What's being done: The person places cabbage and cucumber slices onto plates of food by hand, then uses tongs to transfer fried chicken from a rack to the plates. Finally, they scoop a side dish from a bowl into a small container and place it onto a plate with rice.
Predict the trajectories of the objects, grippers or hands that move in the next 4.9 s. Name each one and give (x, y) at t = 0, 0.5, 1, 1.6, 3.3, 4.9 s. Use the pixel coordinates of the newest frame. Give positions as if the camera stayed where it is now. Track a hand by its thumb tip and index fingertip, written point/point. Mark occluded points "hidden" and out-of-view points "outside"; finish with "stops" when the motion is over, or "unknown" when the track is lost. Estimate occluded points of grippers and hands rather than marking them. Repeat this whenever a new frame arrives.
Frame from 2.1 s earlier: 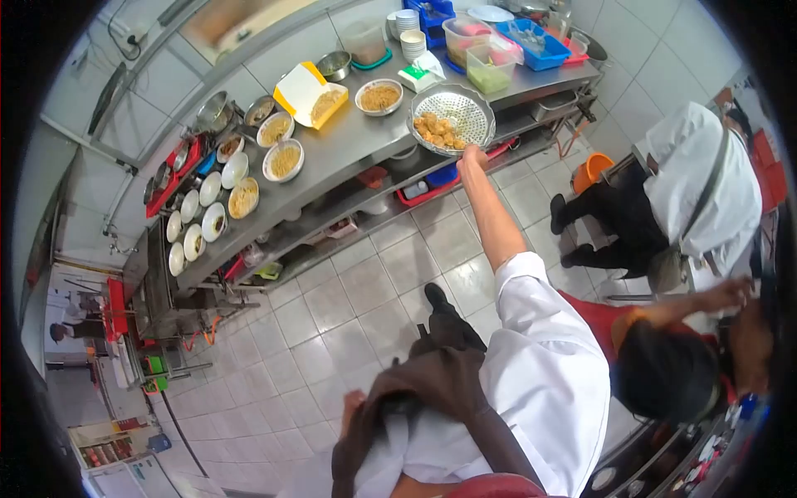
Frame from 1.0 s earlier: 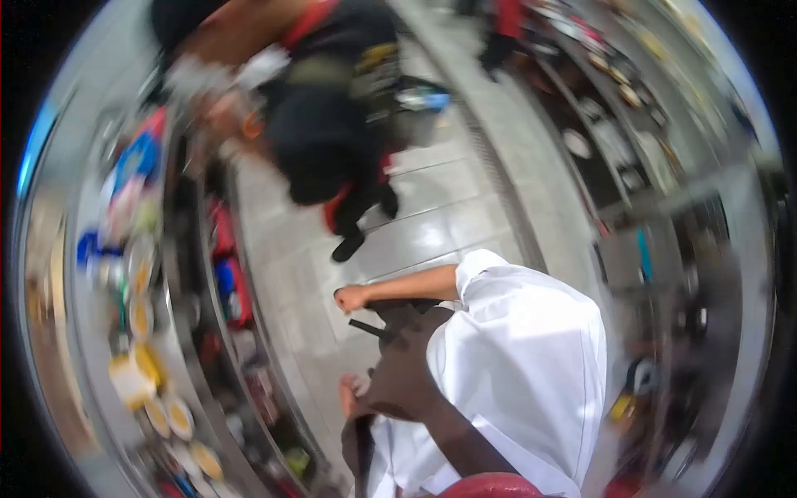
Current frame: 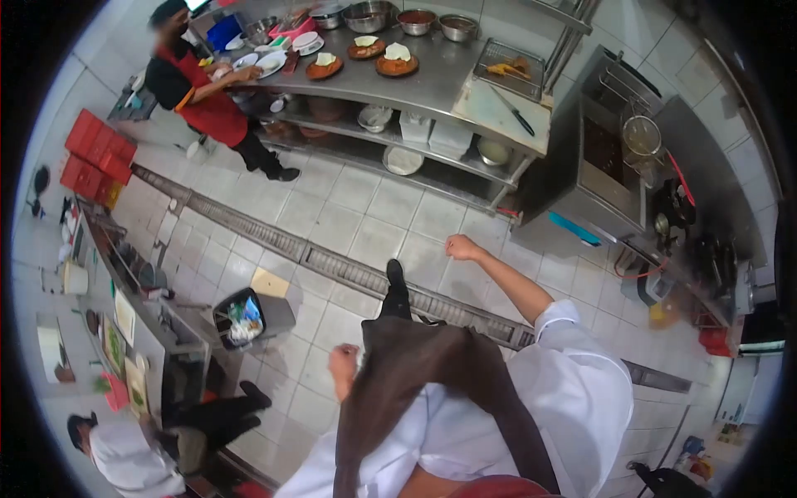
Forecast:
left hand: (357, 346)/(354, 344) (341, 189)/(344, 186) outside outside unknown
right hand: (446, 258)/(449, 256) (462, 76)/(461, 73) outside outside unknown

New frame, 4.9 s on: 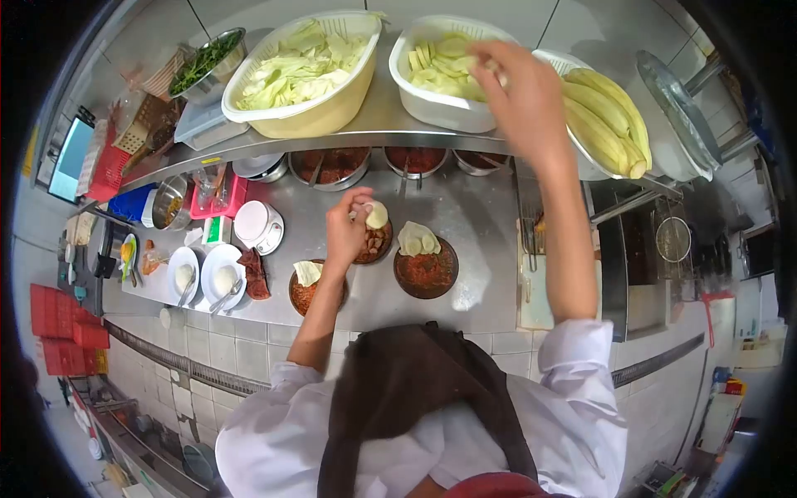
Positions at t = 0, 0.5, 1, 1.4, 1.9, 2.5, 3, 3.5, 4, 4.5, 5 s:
cucumber slice: (376, 215) (333, 229) (344, 224) stops
cucumber slice: hidden hidden hidden hidden hidden hidden hidden (431, 73) (279, 160) (301, 277) (302, 276)
left hand: (368, 208)/(370, 194) (328, 225)/(329, 215) unknown
right hand: (475, 73)/(474, 60) (419, 67)/(424, 63) unknown

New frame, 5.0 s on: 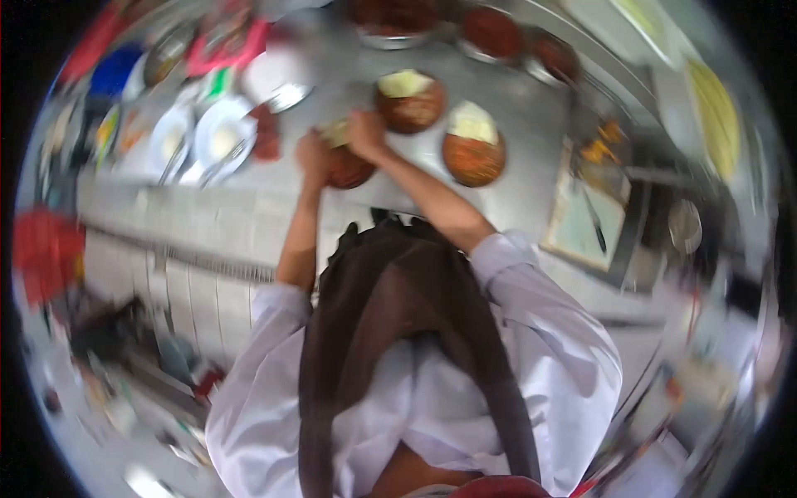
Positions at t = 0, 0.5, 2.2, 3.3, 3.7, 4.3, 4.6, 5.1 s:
metal tongs: hidden hidden (601, 163) (579, 156) (541, 133) (494, 103) (481, 90) (425, 102)
fried chicken leg: (596, 152) (596, 152) (602, 147) (567, 143) (530, 118) (469, 95) (455, 86) (415, 115)
left hand: (325, 136)/(319, 135) (333, 131)/(324, 129) (333, 258)/(323, 254) (409, 120)/(400, 106) (418, 130)/(409, 109) (426, 130)/(405, 109) (404, 121)/(387, 106) (377, 129)/(371, 116)
right hand: (353, 125)/(354, 121) (564, 179)/(580, 180) (602, 160)/(598, 162) (566, 187)/(564, 176) (549, 160)/(543, 161) (510, 125)/(510, 136) (499, 115)/(495, 108) (439, 108)/(444, 107)

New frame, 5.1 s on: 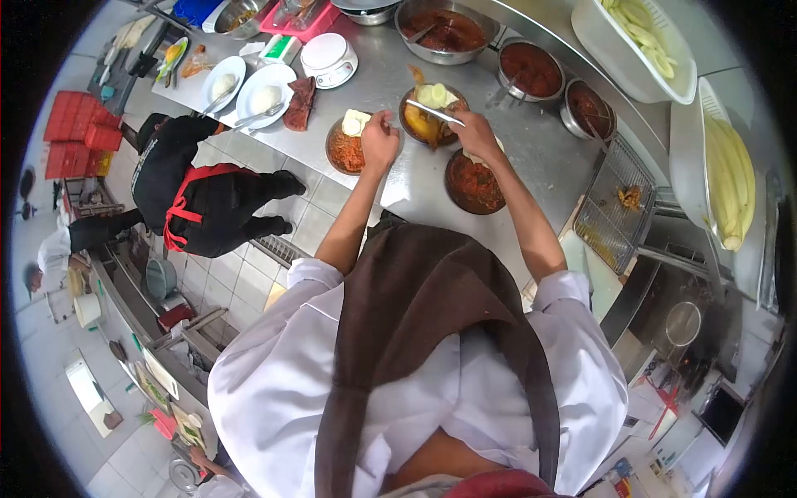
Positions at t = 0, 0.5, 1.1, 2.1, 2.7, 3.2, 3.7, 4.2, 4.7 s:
metal tongs: (440, 115) (428, 110) (424, 106) (476, 133) (456, 139) (453, 125) (451, 114) (447, 114) (470, 112)
left hand: (391, 128)/(389, 115) (396, 130)/(391, 116) (404, 118)/(401, 110) (441, 139)/(434, 123) (426, 128)/(423, 117) (412, 117)/(414, 101) (422, 103)/(416, 95) (415, 105)/(404, 101) (421, 108)/(410, 103)
right hand: (450, 123)/(457, 124) (443, 107)/(446, 106) (433, 106)/(437, 104) (491, 146)/(497, 148) (468, 151)/(469, 150) (463, 138)/(464, 138) (464, 124)/(469, 126) (458, 120)/(460, 120) (481, 120)/(488, 122)

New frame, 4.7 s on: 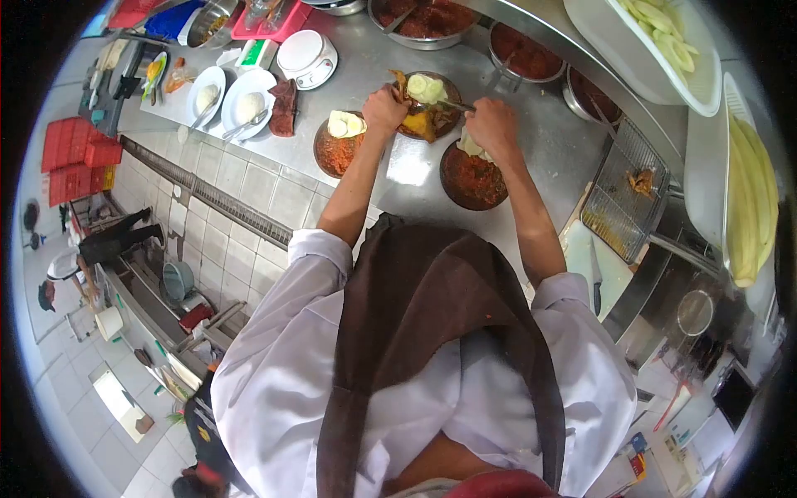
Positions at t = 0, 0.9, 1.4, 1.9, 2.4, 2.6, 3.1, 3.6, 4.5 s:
metal tongs: (458, 106) (454, 115) (459, 109) (458, 110) (454, 126) (464, 128) (456, 124) (455, 127) (460, 119)
left hand: (407, 102)/(395, 97) (410, 96)/(397, 92) (408, 91)/(399, 88) (407, 94)/(398, 92) (431, 142)/(421, 114) (435, 141)/(421, 108) (429, 136)/(419, 107) (429, 139)/(414, 117) (410, 133)/(413, 103)
right hand: (470, 114)/(479, 115) (464, 124)/(471, 126) (469, 119)/(477, 120) (470, 121)/(477, 122) (466, 137)/(473, 135) (480, 137)/(484, 134) (472, 129)/(473, 124) (474, 131)/(474, 124) (478, 125)/(479, 117)

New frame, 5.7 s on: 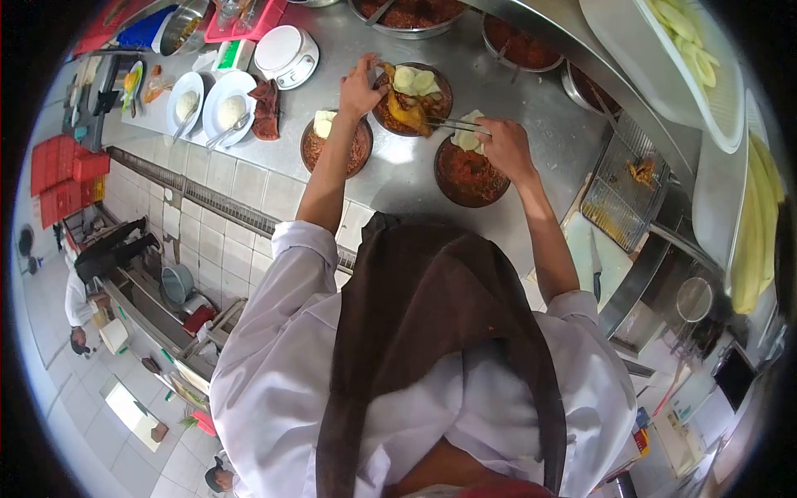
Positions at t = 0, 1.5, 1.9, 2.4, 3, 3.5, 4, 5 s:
metal tongs: (457, 124) (430, 132) (433, 124) (459, 127) (445, 120) (547, 151) (635, 197) (638, 211)
small fried chicken piece: (641, 172) (641, 172) (641, 172) (641, 172) (641, 172) (641, 172) (641, 172) (645, 195)
left hand: (382, 83)/(372, 57) (386, 81)/(378, 67) (390, 80)/(383, 65) (379, 100)/(369, 86) (406, 137)/(397, 121) (387, 198)/(386, 187) (388, 223)/(384, 211) (357, 229)/(355, 218)
right hand: (478, 134)/(479, 123) (451, 140)/(455, 144) (460, 132)/(458, 139) (471, 135)/(478, 134) (457, 130)/(463, 123) (553, 176)/(552, 177) (634, 205)/(628, 207) (640, 230)/(637, 232)

